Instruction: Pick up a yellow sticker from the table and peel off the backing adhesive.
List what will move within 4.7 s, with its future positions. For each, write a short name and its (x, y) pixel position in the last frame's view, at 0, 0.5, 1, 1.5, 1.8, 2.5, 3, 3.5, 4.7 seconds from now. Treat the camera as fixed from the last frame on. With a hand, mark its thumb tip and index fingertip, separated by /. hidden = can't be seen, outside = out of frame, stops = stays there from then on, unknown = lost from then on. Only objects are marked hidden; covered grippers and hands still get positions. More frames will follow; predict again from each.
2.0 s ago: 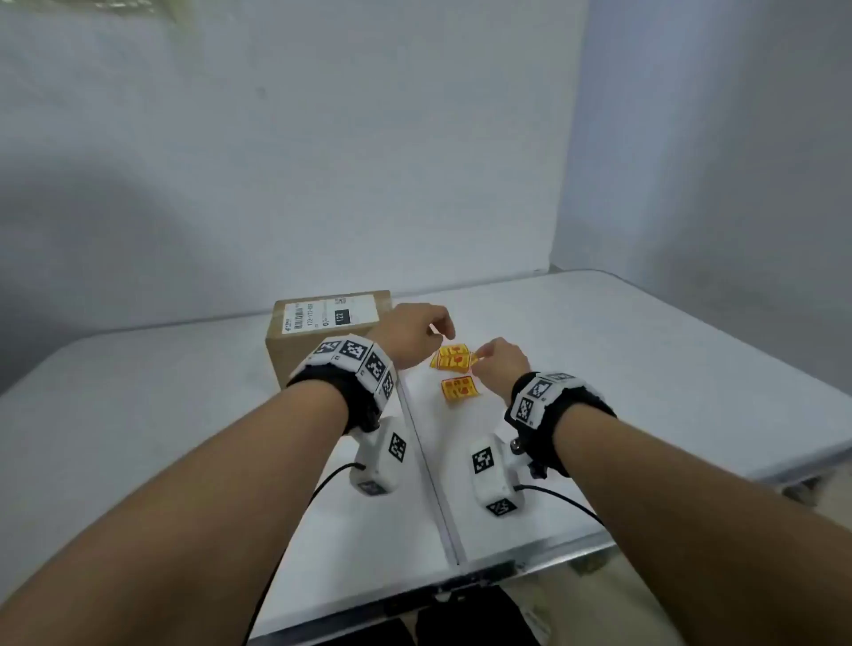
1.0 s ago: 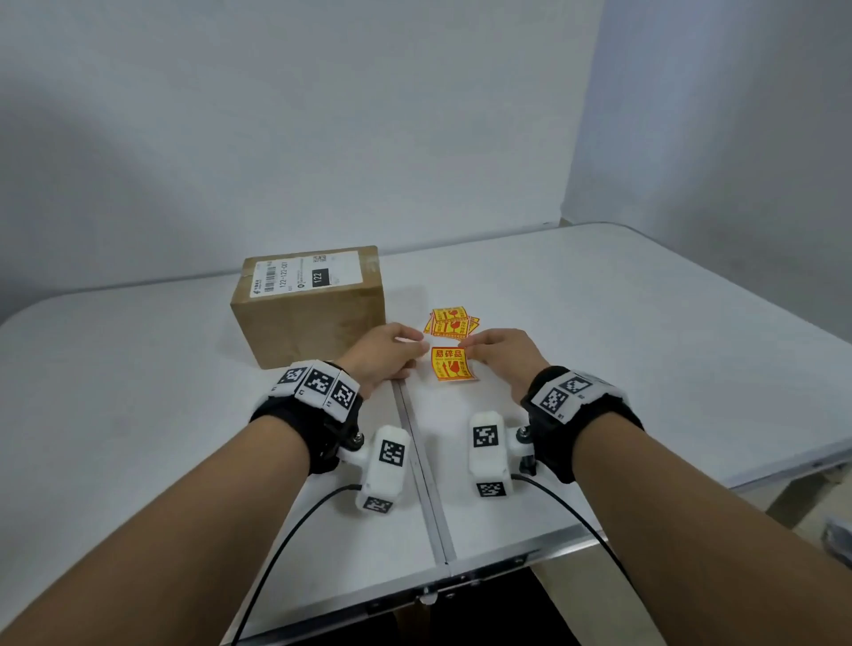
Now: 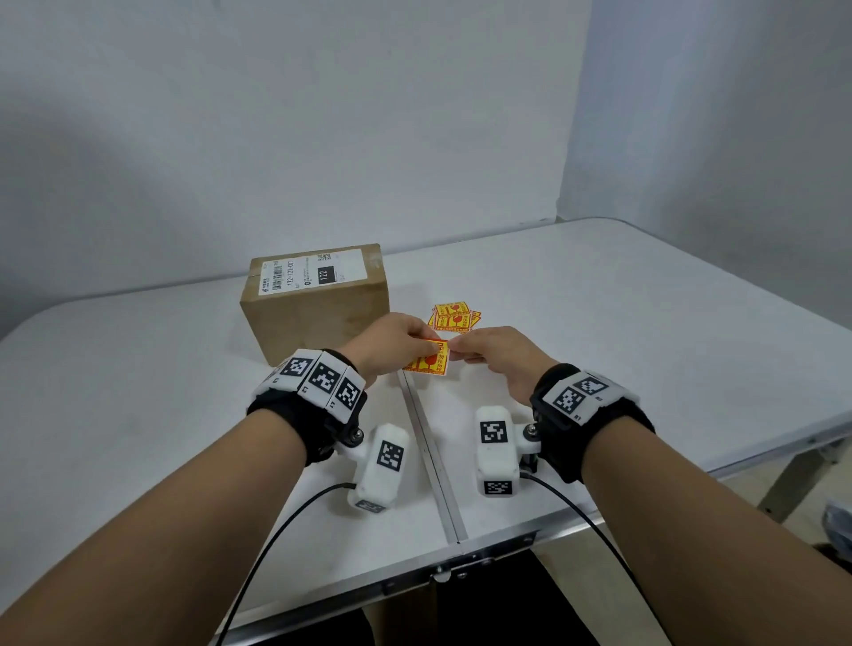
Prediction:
yellow sticker with red print: (431, 358) (434, 352) (449, 344) hidden hidden hidden hidden hidden hidden

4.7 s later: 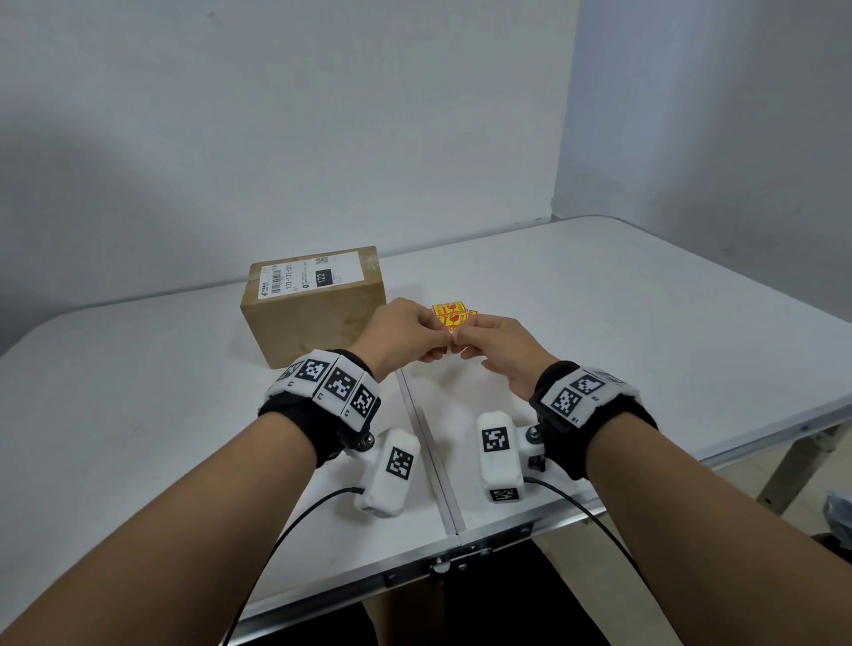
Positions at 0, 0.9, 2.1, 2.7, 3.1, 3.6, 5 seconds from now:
yellow sticker with red print: hidden hidden (434, 336) (429, 330) (426, 327) (428, 332) (415, 308)
white backing paper: hidden hidden hidden hidden (426, 327) (427, 332) (443, 319)
left hand: (447, 336)/(444, 342) (444, 334)/(442, 340) (430, 326)/(430, 337) (425, 323)/(427, 331) (414, 321)/(425, 329) (433, 309)/(430, 318) (397, 300)/(399, 303)
right hand: (455, 337)/(458, 340) (451, 337)/(454, 339) (437, 326)/(438, 340) (426, 314)/(428, 332) (436, 323)/(435, 329) (435, 329)/(437, 329) (465, 330)/(467, 330)

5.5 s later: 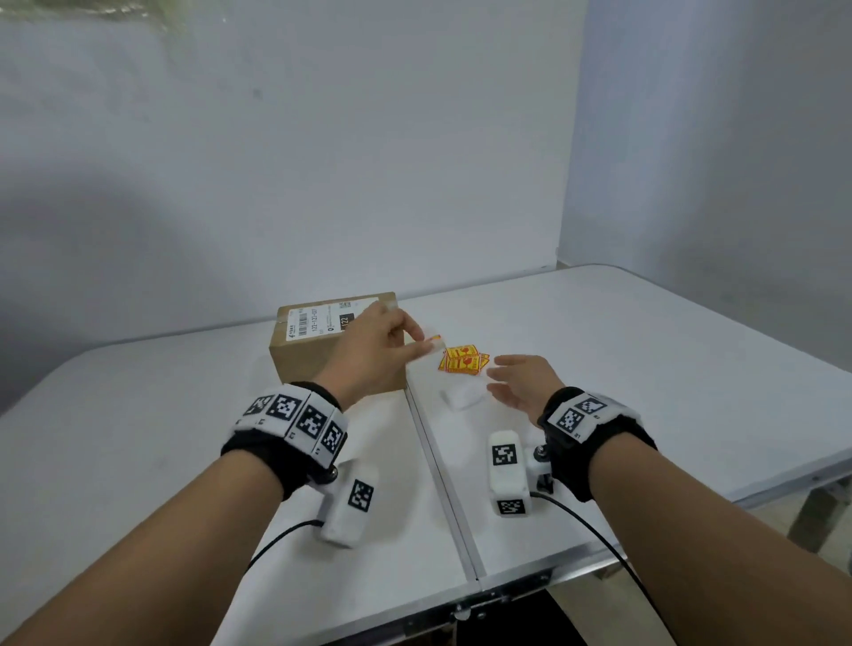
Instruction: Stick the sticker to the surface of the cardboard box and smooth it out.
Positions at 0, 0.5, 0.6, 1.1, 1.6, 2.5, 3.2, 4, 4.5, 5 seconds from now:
yellow sticker with red print: (434, 342) (434, 377) (429, 381) (403, 378) (412, 362) (375, 359) (346, 350) (336, 338) stops
left hand: (435, 341)/(417, 339) (432, 387)/(420, 331) (429, 392)/(417, 335) (397, 381)/(393, 345) (386, 346)/(382, 361) (363, 358)/(356, 361) (299, 337)/(316, 315) (313, 326)/(331, 308) (320, 342)/(331, 310) (324, 341)/(332, 312)
right hand: (490, 373)/(487, 364) (418, 357)/(410, 358) (414, 367)/(405, 361) (420, 372)/(411, 366) (417, 367)/(411, 344) (383, 349)/(383, 345) (357, 335)/(355, 333) (343, 326)/(342, 325) (346, 327)/(347, 329) (347, 328)/(348, 331)

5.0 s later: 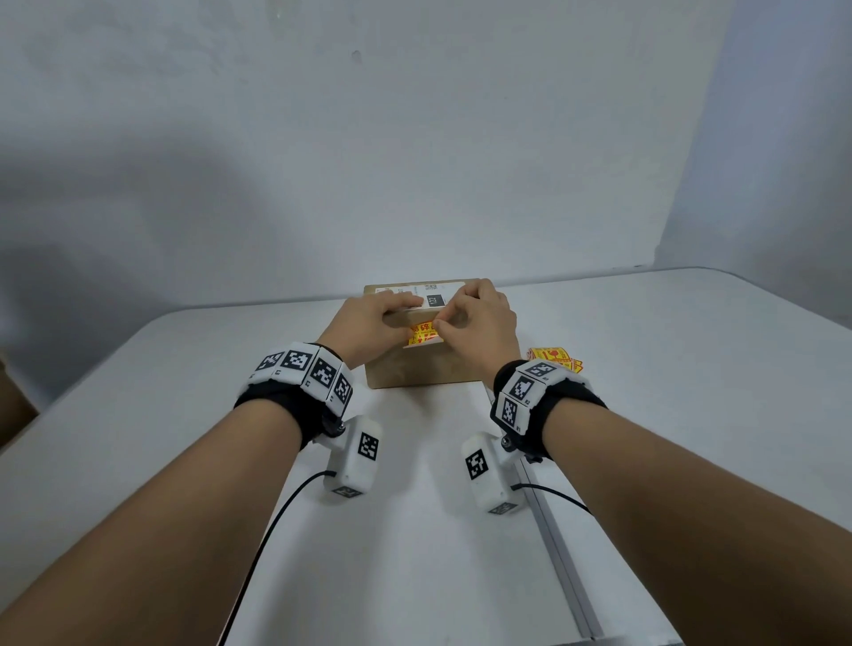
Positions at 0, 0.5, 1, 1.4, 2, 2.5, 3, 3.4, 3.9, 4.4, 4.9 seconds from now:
left hand: (413, 332)/(421, 301) (415, 328)/(422, 302) (416, 327)/(421, 301) (417, 326)/(421, 301) (417, 325)/(421, 302) (419, 326)/(423, 305) (430, 347)/(418, 306) (430, 347)/(417, 305) (443, 350)/(417, 303) (422, 349)/(414, 310) (418, 350)/(413, 309)
right hand: (438, 320)/(438, 324) (440, 323)/(439, 327) (440, 323)/(440, 326) (442, 325)/(444, 329) (423, 328)/(438, 306) (448, 319)/(437, 301) (446, 318)/(436, 297) (442, 332)/(438, 302) (441, 347)/(437, 299) stops

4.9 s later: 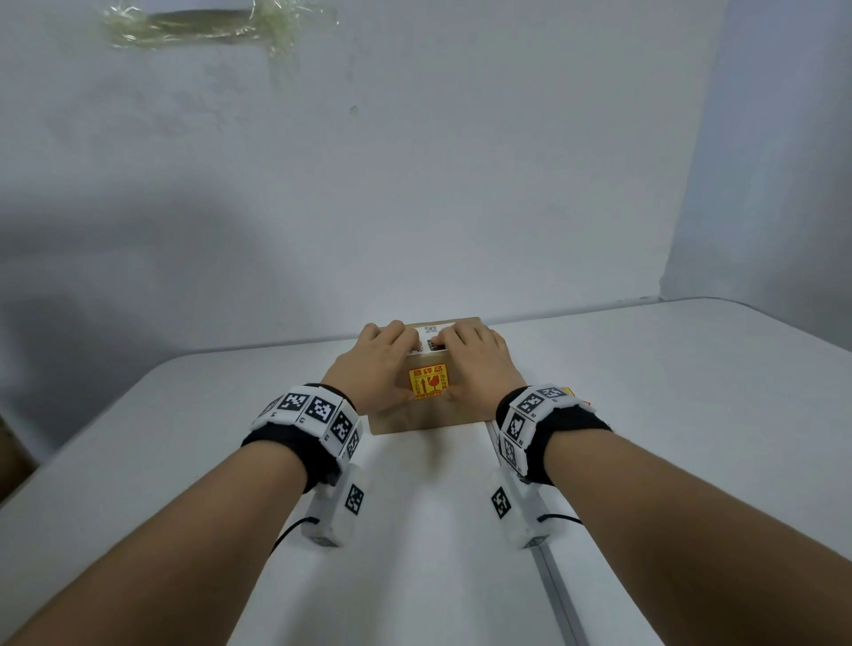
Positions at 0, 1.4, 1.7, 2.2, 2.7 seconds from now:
yellow sticker with red print: (429, 381) (432, 357) (440, 361) (430, 345) (421, 334)
left hand: (417, 397)/(412, 354) (397, 351)/(405, 307) (399, 358)/(430, 331) (449, 392)/(419, 337) (424, 377)/(413, 346)
right hand: (444, 388)/(437, 342) (457, 340)/(486, 331) (453, 346)/(502, 338) (458, 360)/(491, 341) (448, 340)/(464, 343)

